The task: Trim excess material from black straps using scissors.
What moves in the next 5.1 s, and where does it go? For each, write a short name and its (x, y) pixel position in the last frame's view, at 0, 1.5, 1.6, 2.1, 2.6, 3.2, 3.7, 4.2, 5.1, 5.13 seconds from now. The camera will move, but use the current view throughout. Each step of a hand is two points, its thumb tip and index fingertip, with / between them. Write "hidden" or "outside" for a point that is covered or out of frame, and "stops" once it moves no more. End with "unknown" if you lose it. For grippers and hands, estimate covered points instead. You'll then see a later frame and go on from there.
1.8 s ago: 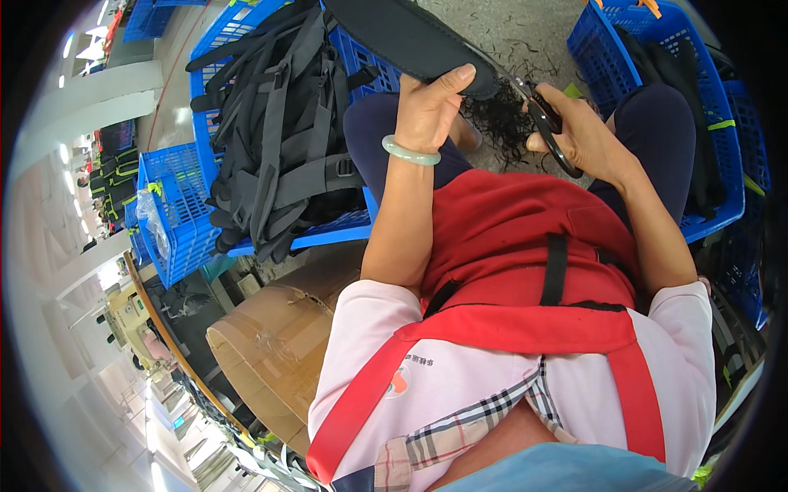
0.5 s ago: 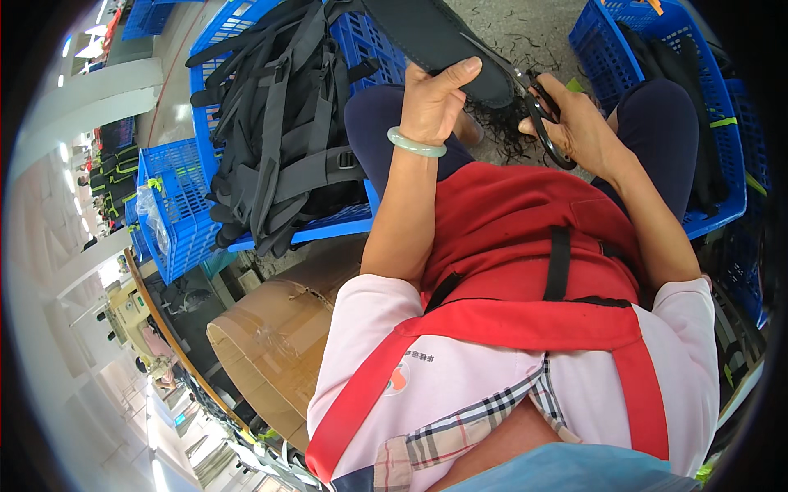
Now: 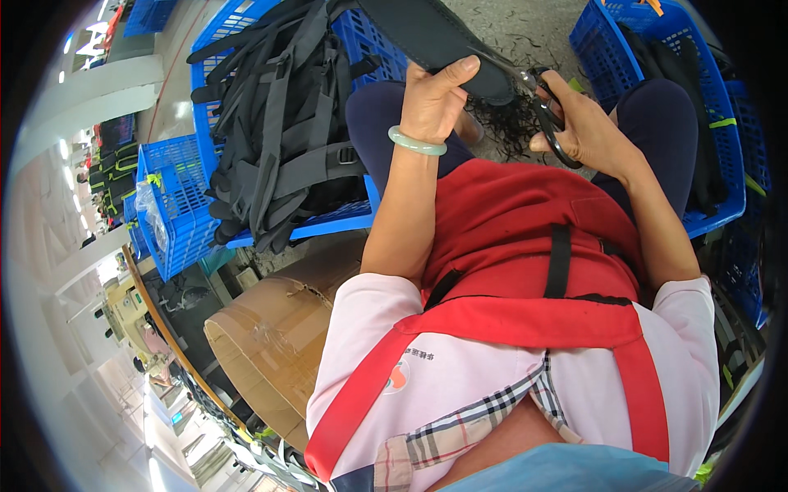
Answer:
black padded strap: (396, 15) (397, 3) (396, 4) (405, 8) (407, 10) (406, 16) (407, 17) (408, 18) (415, 25) (417, 24)
right hand: (527, 141)/(541, 94) (521, 130)/(537, 91) (524, 128)/(537, 95) (532, 117)/(535, 88) (535, 120)/(537, 89) (535, 113)/(540, 89) (530, 117)/(537, 79) (536, 116)/(539, 83) (544, 129)/(542, 85) (543, 128)/(542, 85)

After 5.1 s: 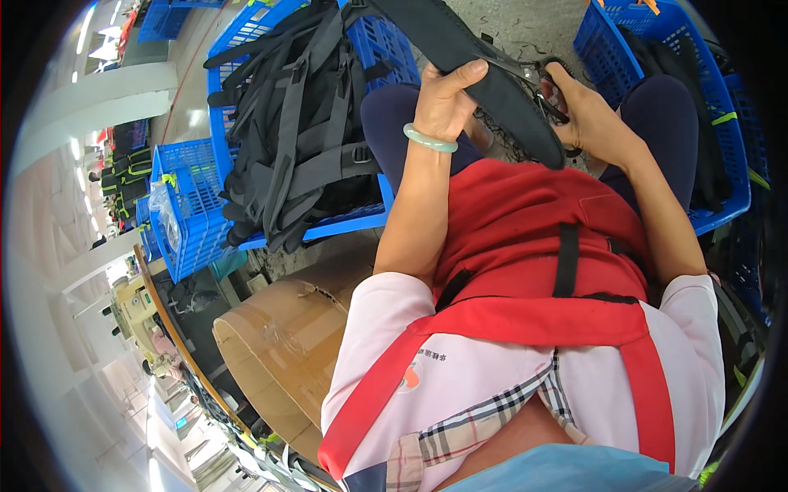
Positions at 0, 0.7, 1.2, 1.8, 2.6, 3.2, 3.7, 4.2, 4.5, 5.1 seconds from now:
black-handled scissors: (537, 81) (537, 82) (534, 82) (543, 93) (536, 91) (541, 93) (543, 97) (539, 95) stops
black padded strap: (427, 27) (429, 28) (431, 30) (438, 36) (429, 53) (427, 54) (429, 55) (433, 49) (442, 57) (452, 63)
left hand: (480, 69)/(471, 49) (475, 69)/(466, 45) (480, 70)/(471, 47) (448, 54)/(440, 35) (472, 84)/(465, 66) (471, 86)/(466, 69) (477, 87)/(471, 71) (466, 71)/(457, 59) (475, 80)/(465, 64) (471, 76)/(463, 62)
right hand: (548, 124)/(545, 83) (545, 124)/(545, 84) (542, 109)/(540, 82) (541, 107)/(555, 86) (554, 124)/(543, 91) (546, 129)/(550, 98) (546, 121)/(549, 101) (540, 120)/(544, 96) stops

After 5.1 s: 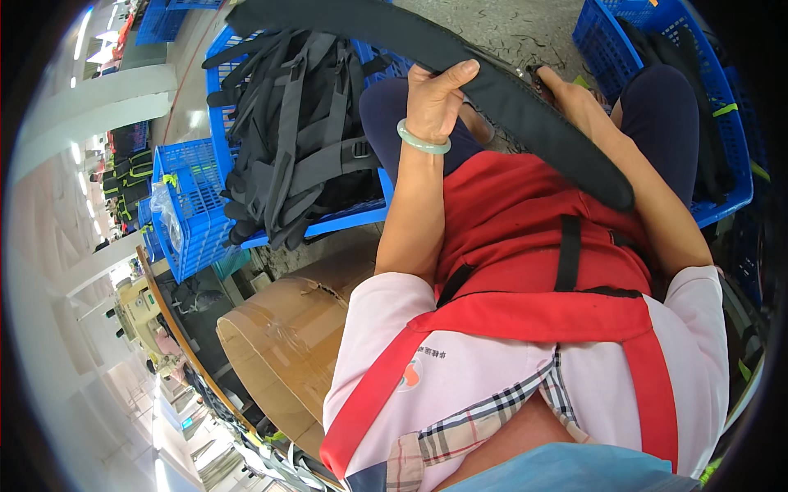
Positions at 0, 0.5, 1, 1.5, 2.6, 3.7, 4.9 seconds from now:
black-handled scissors: (534, 81) (540, 85) (531, 80) (551, 73) (688, 116) (643, 28) (683, 29)
black padded strap: (451, 55) (460, 61) (471, 70) (468, 61) (686, 99) hidden hidden
black padded strap: hidden hidden hidden hidden hidden (295, 88) outside
left hand: (470, 66)/(461, 53) (468, 68)/(460, 52) (471, 65)/(462, 50) (481, 62)/(471, 48) (509, 78)/(511, 67) (294, 155)/(270, 143) outside
right hand: (538, 108)/(540, 85) (540, 105)/(542, 87) (534, 110)/(536, 85) (536, 80)/(544, 75) (675, 105)/(672, 110) (622, 23)/(633, 31) (665, 37)/(663, 39)

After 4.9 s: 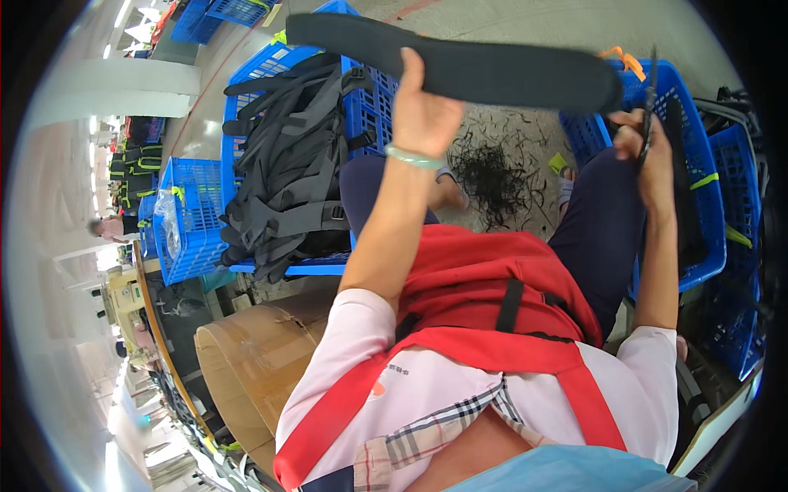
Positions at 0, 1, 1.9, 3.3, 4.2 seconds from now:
black-handled scissors: (648, 113) (527, 108) (473, 139) (470, 156) (475, 150)
black padded strap: (456, 70) (427, 136) (396, 114) (400, 121) (407, 121)
left hand: (408, 53)/(435, 44) (424, 112)/(439, 100) (403, 111)/(399, 102) (408, 123)/(404, 110) (420, 125)/(414, 111)
right hand: (624, 125)/(625, 126) (500, 111)/(502, 120) (465, 174)/(481, 150) (454, 182)/(481, 162) (457, 168)/(477, 154)

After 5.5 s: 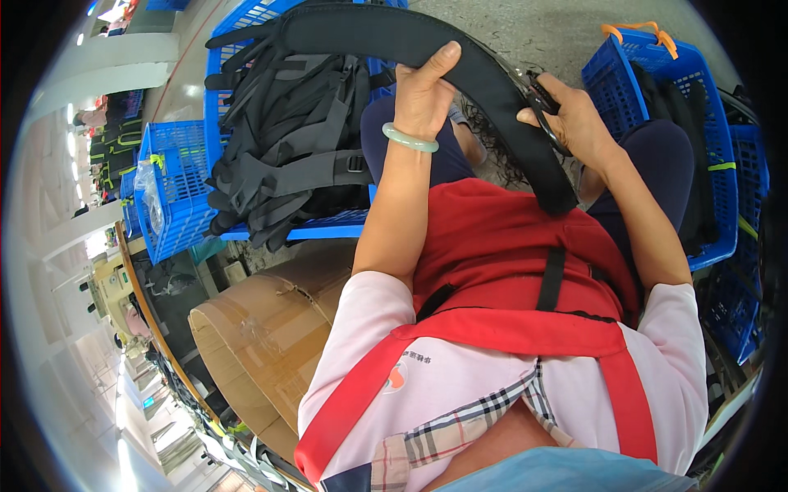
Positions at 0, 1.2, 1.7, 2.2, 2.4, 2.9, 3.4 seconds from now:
black padded strap: (458, 59) (469, 67) (478, 71) (474, 73) (480, 77) (486, 80) (483, 85)
left hand: (461, 53)/(450, 39) (473, 65)/(468, 50) (481, 70)/(476, 55) (473, 62)/(462, 48) (479, 66)/(472, 51) (474, 64)/(468, 50) (462, 59)/(454, 47)

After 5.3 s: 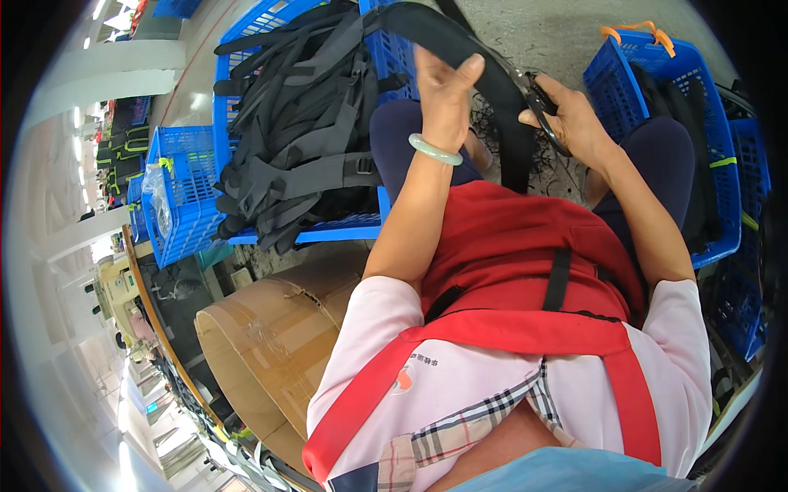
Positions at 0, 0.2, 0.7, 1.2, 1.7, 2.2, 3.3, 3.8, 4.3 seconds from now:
black-handled scissors: (529, 93) (533, 98) (528, 100) (531, 97) (525, 102) (528, 104) (545, 103) (551, 103) (554, 105)
black padded strap: (500, 91) (496, 108) (499, 112) (508, 114) (498, 112) (504, 117) (502, 125) (501, 141) (502, 143)
left hand: (481, 63)/(459, 37) (463, 62)/(440, 40) (473, 71)/(464, 60) (483, 77)/(478, 64) (463, 65)/(457, 57) (465, 66)/(461, 58) (474, 65)/(475, 56) (485, 67)/(486, 62) (487, 68)/(490, 64)
right hand: (518, 116)/(534, 103) (518, 122)/(539, 109) (514, 123)/(533, 105) (516, 121)/(536, 108) (511, 131)/(527, 104) (516, 142)/(525, 101) (528, 125)/(543, 110) (533, 132)/(553, 106) (539, 131)/(553, 112)

